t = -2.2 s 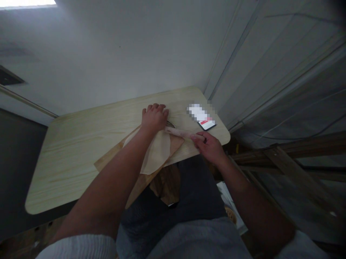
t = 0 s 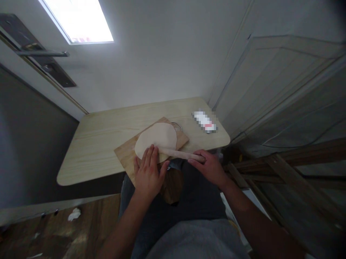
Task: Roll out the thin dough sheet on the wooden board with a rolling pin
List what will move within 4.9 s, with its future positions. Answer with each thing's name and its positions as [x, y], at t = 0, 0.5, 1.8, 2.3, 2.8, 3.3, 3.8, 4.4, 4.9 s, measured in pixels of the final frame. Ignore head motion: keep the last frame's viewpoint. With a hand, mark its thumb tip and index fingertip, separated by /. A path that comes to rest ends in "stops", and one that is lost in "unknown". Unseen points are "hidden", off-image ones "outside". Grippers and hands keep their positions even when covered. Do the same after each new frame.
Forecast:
wooden rolling pin: [177, 154] [175, 163] [170, 156] [159, 163] [177, 156] [184, 151] [186, 148] [185, 146] [185, 146]
thin round dough sheet: [156, 142] [157, 142] [160, 148] stops
left hand: [167, 162]/[159, 147] [160, 165]/[156, 150] [143, 151]/[143, 140] [138, 144]/[139, 136] [138, 142]/[138, 136] [175, 131]/[175, 125] [179, 127]/[179, 122] [180, 125]/[180, 122] [180, 124]/[179, 123]
right hand: [190, 161]/[192, 158] [187, 173]/[188, 169] [182, 166]/[182, 164] [171, 174]/[171, 173] [189, 167]/[189, 166] [194, 160]/[195, 160] [199, 154]/[198, 157] [201, 150]/[199, 155] [201, 148]/[200, 156]

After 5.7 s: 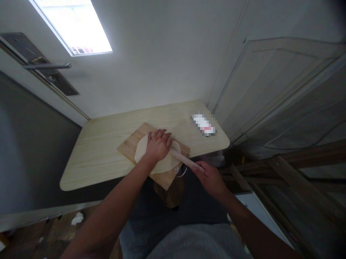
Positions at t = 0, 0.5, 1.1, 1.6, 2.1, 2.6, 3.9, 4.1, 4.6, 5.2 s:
wooden rolling pin: [181, 158] [182, 153] [179, 159] [171, 157] [177, 158] [178, 157] [181, 153] [181, 150] [182, 151] [184, 148]
wooden cutting board with metal handle: [154, 154] [154, 154] [148, 155] [141, 161] stops
thin round dough sheet: [157, 153] [157, 153] [154, 154] [148, 160] stops
left hand: [172, 139]/[172, 135] [176, 133]/[175, 133] [153, 136]/[153, 135] [148, 141]/[149, 139] [166, 159]/[163, 145] [165, 160]/[162, 145] [170, 128]/[169, 126] [171, 126]/[169, 125] [169, 128]/[168, 129] [171, 123]/[168, 126]
right hand: [193, 166]/[192, 168] [194, 159]/[195, 165] [190, 170]/[194, 177] [184, 164]/[192, 171] [188, 166]/[192, 171] [189, 165]/[191, 167] [194, 155]/[194, 157] [194, 152]/[195, 155] [194, 159]/[196, 155] [195, 151]/[197, 156]

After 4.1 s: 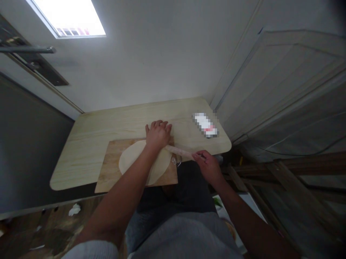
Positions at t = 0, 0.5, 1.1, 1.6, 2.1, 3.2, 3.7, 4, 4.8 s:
wooden rolling pin: [181, 152] [181, 153] [184, 149] [181, 149] [183, 145] [181, 159] [175, 167] [189, 148] [172, 161]
left hand: [171, 125]/[169, 124] [169, 128]/[167, 129] [171, 122]/[168, 125] [163, 134]/[163, 130] [165, 129]/[166, 125] [159, 150]/[157, 139] [157, 174]/[147, 156] [180, 182]/[169, 161] [126, 198]/[132, 173]
right hand: [194, 155]/[195, 158] [193, 162]/[195, 157] [195, 155]/[197, 159] [194, 155]/[196, 151] [195, 147]/[198, 148] [194, 165]/[196, 165] [189, 177]/[193, 177] [198, 164]/[200, 168] [184, 175]/[187, 176]

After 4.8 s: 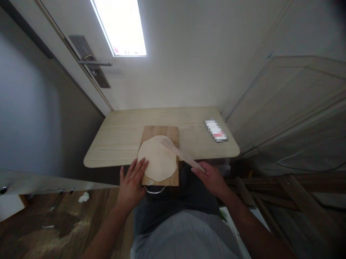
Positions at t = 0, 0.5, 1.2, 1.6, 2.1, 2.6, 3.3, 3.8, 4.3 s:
wooden rolling pin: [183, 156] [177, 167] [183, 163] [183, 159] [178, 162] [180, 159] [181, 156] [184, 155] [177, 160]
left hand: [140, 183]/[148, 161] [134, 170]/[144, 155] [177, 142]/[178, 135] [181, 137]/[180, 132] [169, 138]/[168, 135] [175, 137]/[175, 134] [176, 130]/[175, 130] [174, 170]/[167, 153] [166, 177]/[161, 160]
right hand: [193, 169]/[196, 172] [190, 180]/[192, 181] [195, 171]/[195, 176] [199, 162]/[200, 171] [190, 169]/[192, 174] [191, 167]/[194, 174] [190, 166]/[193, 170] [193, 168]/[195, 173] [186, 172]/[188, 176]

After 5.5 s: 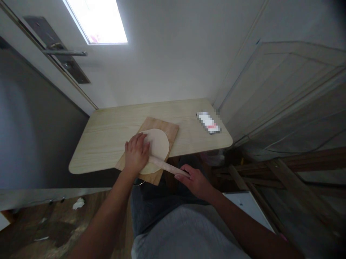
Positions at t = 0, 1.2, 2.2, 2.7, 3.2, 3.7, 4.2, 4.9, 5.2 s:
wooden rolling pin: [163, 165] [168, 157] [165, 162] [169, 159] [170, 163] [169, 164] [177, 160] [175, 161] [176, 159]
left hand: [147, 144]/[146, 136] [158, 134]/[158, 126] [154, 142]/[154, 134] [157, 136]/[156, 130] [155, 157]/[154, 146] [159, 171]/[155, 154] [170, 159]/[163, 143] [165, 153]/[163, 141] [168, 146]/[166, 134]
right hand: [176, 176]/[180, 177] [182, 157]/[185, 162] [178, 172]/[182, 175] [182, 164]/[183, 170] [182, 172]/[184, 177] [183, 175]/[184, 178] [188, 165]/[187, 169] [185, 169]/[185, 173] [186, 168]/[186, 171]

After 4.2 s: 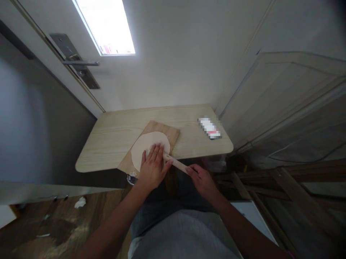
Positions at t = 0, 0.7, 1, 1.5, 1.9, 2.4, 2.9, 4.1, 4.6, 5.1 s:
wooden rolling pin: [176, 163] [175, 164] [176, 162] [181, 159] [180, 161] [177, 163] [183, 158] [179, 155] stops
left hand: [170, 162]/[164, 146] [165, 156]/[164, 144] [168, 149]/[167, 137] [177, 141]/[176, 133] [174, 144]/[173, 136] [172, 147]/[170, 137] [185, 138]/[183, 131] [171, 140]/[169, 130] [173, 138]/[173, 129] [176, 137]/[176, 130]
right hand: [187, 168]/[186, 172] [184, 172]/[184, 176] [185, 171]/[186, 175] [190, 165]/[189, 172] [186, 171]/[186, 173] [184, 175]/[185, 175] [190, 167]/[189, 171] [184, 166]/[185, 169] stops

